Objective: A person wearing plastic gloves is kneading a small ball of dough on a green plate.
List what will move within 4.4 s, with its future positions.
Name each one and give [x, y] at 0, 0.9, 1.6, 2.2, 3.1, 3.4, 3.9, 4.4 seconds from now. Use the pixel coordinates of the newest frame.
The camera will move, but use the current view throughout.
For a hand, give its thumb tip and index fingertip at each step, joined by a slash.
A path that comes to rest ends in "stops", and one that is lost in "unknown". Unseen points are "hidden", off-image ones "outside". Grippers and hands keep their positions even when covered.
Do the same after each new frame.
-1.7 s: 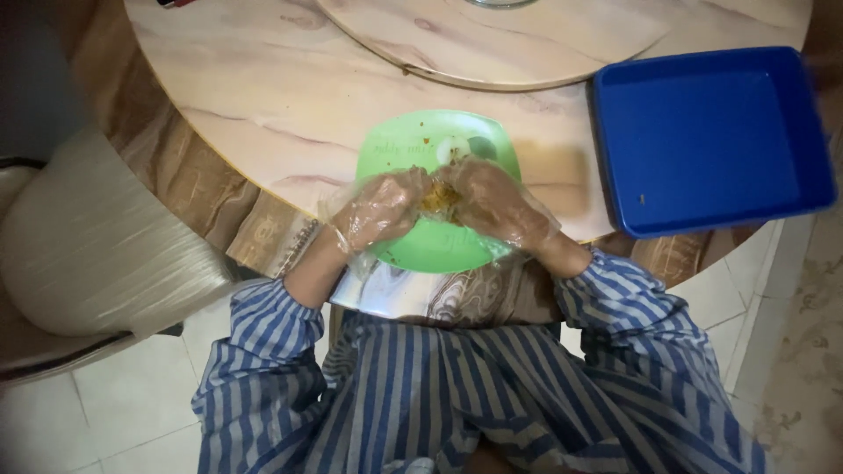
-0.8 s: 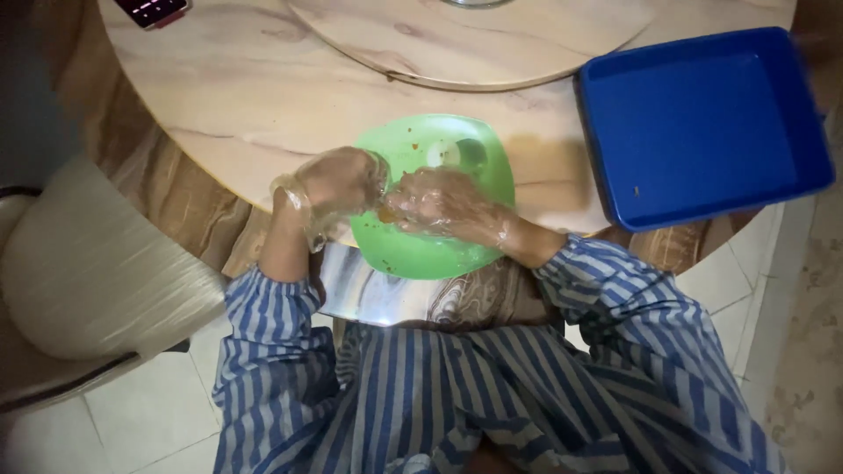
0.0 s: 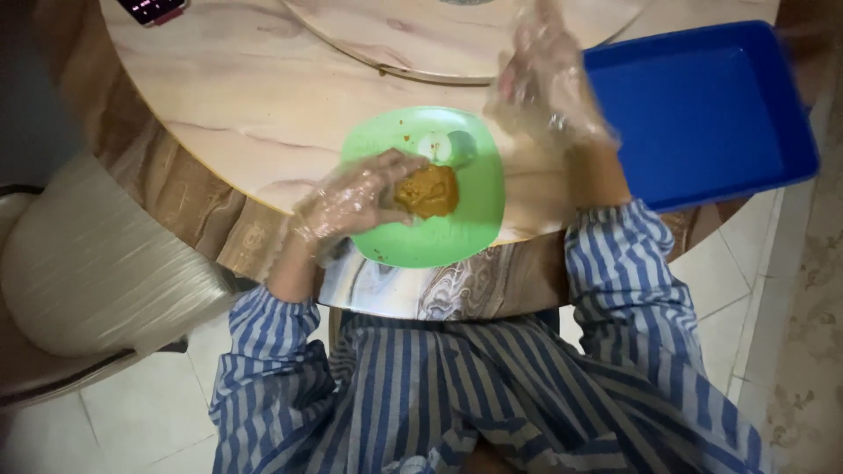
yellow-brown dough ball: [427, 191] [436, 198] [392, 190] [407, 206] [422, 185] [428, 178] hidden hidden
left hand: [417, 223]/[426, 160] [425, 209]/[422, 196] [395, 198]/[395, 190] [386, 216]/[382, 216] [385, 169]/[380, 152] [389, 157]/[382, 154] [387, 168]/[376, 163] [385, 173]/[378, 160]
right hand: [568, 124]/[534, 2] [496, 44]/[533, 22] [434, 205]/[396, 165] [454, 203]/[421, 201] [385, 215]/[390, 201] [418, 191]/[414, 158] [399, 208]/[392, 190] [393, 226]/[400, 191]

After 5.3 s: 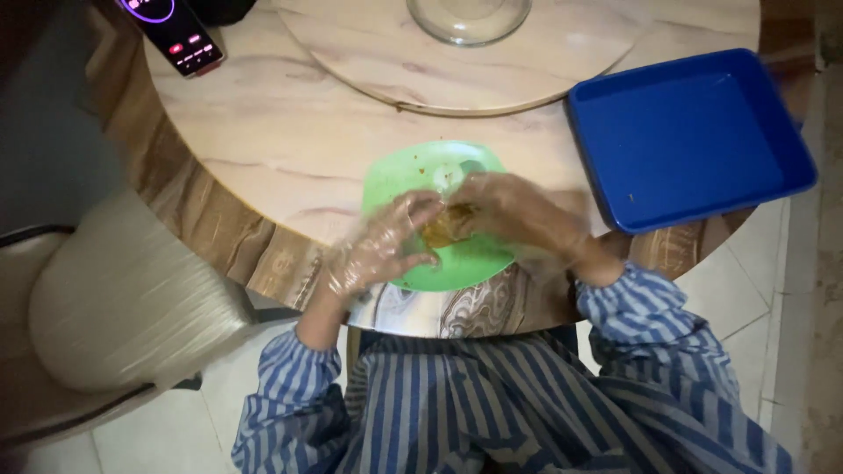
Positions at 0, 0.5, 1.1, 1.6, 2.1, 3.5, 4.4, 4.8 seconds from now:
yellow-brown dough ball: [447, 225] [442, 225] [423, 226] [418, 224] hidden [427, 221] hidden hidden
left hand: [439, 266]/[447, 203] [426, 197]/[462, 194] [408, 234]/[404, 219] [407, 213]/[397, 216] [410, 212]/[408, 208] [405, 216]/[420, 192] [404, 219]/[422, 196] [401, 221]/[419, 201]
right hand: [455, 228]/[444, 196] [446, 223]/[443, 225] [415, 253]/[389, 202] [417, 238]/[423, 222] [413, 231]/[413, 213] [416, 227]/[432, 218] [425, 203]/[431, 204] [412, 223]/[421, 223]

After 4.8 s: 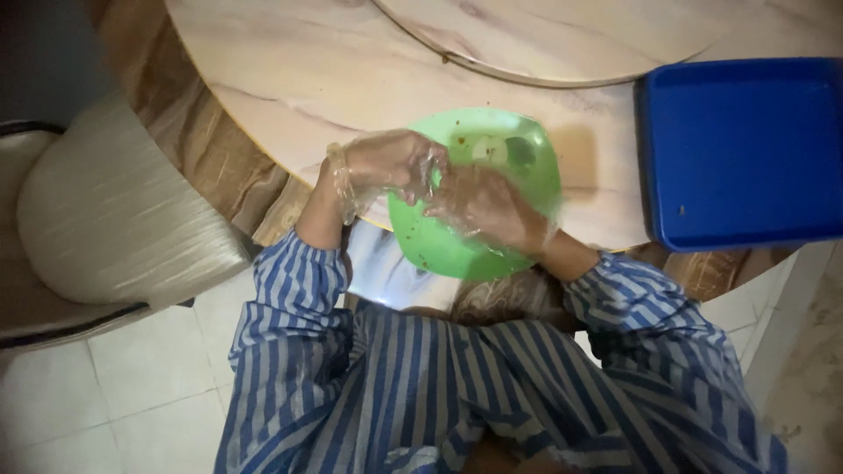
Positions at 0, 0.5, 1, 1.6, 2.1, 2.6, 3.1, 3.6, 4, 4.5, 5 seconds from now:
yellow-brown dough ball: hidden [469, 206] [473, 172] [464, 200] [468, 202] [459, 203] [463, 198] [451, 211] [486, 192] [466, 211] [460, 208]
left hand: [428, 196]/[450, 175] [429, 198]/[452, 179] [425, 200]/[451, 179] [441, 220]/[450, 191] [456, 213]/[449, 193] [444, 203]/[454, 187] [441, 192]/[442, 189] [425, 182]/[420, 179] [423, 188]/[419, 183] [427, 187]/[419, 180] [428, 180]/[419, 176]
right hand: [439, 199]/[449, 200] [461, 242]/[446, 187] [460, 217]/[454, 162] [461, 244]/[451, 182] [501, 235]/[433, 191] [480, 213]/[479, 199] [461, 202]/[463, 174] [429, 232]/[437, 198] [482, 189]/[477, 157] [460, 205]/[469, 191] [426, 200]/[457, 192]

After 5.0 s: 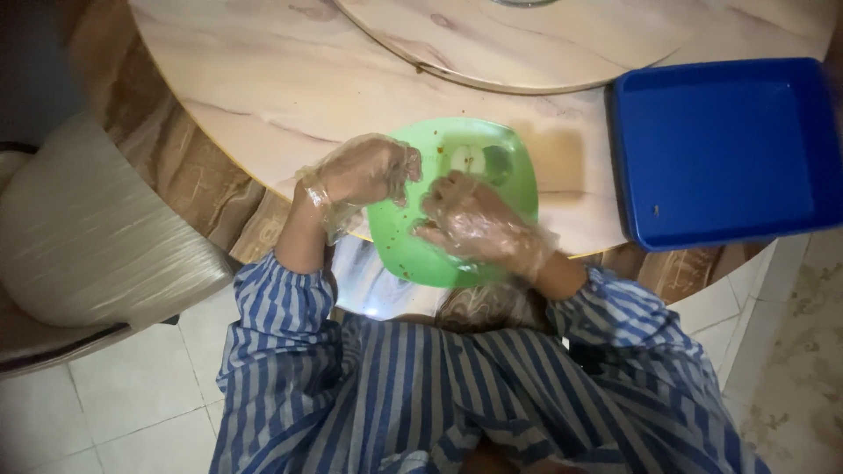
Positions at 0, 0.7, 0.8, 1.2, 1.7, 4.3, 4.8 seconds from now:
yellow-brown dough ball: [439, 219] [431, 215] [438, 213] [436, 217] [453, 197] [454, 205] [449, 198]
left hand: [406, 192]/[398, 189] [405, 194]/[402, 189] [403, 196]/[404, 186] [409, 194]/[414, 182] [403, 194]/[411, 185] [553, 250]/[554, 246] [531, 286]/[537, 272]
right hand: [406, 212]/[436, 202] [411, 245]/[403, 182] [420, 261]/[393, 174] [443, 242]/[424, 191] [449, 228]/[439, 178] [571, 127]/[515, 117] [424, 213]/[408, 190]

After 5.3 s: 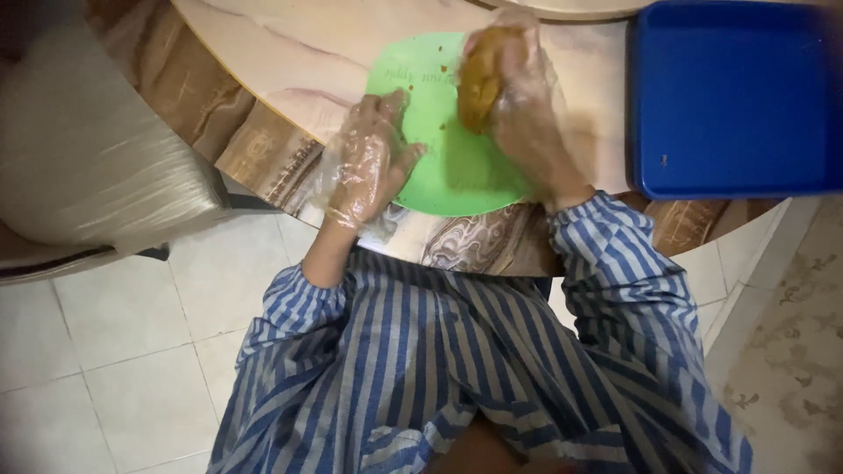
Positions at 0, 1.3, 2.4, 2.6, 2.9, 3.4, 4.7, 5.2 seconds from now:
yellow-brown dough ball: [483, 76] [444, 125] [459, 124] [465, 123] [464, 123] [461, 119] [464, 130] [456, 124]
left hand: [425, 140]/[400, 91] [443, 133]/[440, 118] [445, 117]/[435, 118] [438, 144]/[439, 110] [441, 148]/[439, 112] [437, 134]/[433, 99] [455, 125]/[430, 128] [464, 132]/[442, 124]
right hand: [485, 66]/[480, 39] [446, 108]/[459, 119] [463, 122]/[459, 114] [475, 138]/[476, 91] [486, 145]/[477, 109] [513, 136]/[477, 118] [489, 119]/[466, 102] [459, 118]/[455, 119]

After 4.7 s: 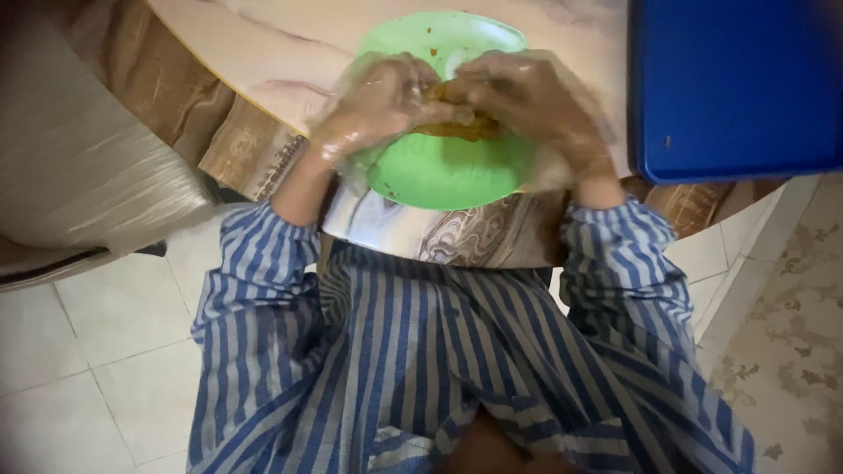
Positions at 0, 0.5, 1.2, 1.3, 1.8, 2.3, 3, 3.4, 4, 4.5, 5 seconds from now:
left hand: [448, 108]/[421, 112] [457, 117]/[433, 108] [447, 99]/[440, 102] [453, 112]/[445, 106] [445, 117]/[434, 109] [447, 137]/[422, 148] [444, 147]/[445, 98] [439, 122]/[429, 96] [439, 126]/[439, 111] [453, 145]/[436, 106] [439, 120]/[440, 111]
right hand: [483, 103]/[458, 85] [451, 101]/[447, 103] [452, 87]/[456, 86] [450, 107]/[456, 94] [458, 121]/[466, 83] [444, 159]/[467, 109] [442, 132]/[447, 96] [452, 123]/[449, 90] [449, 134]/[448, 96] [460, 137]/[444, 74] [453, 154]/[459, 111]

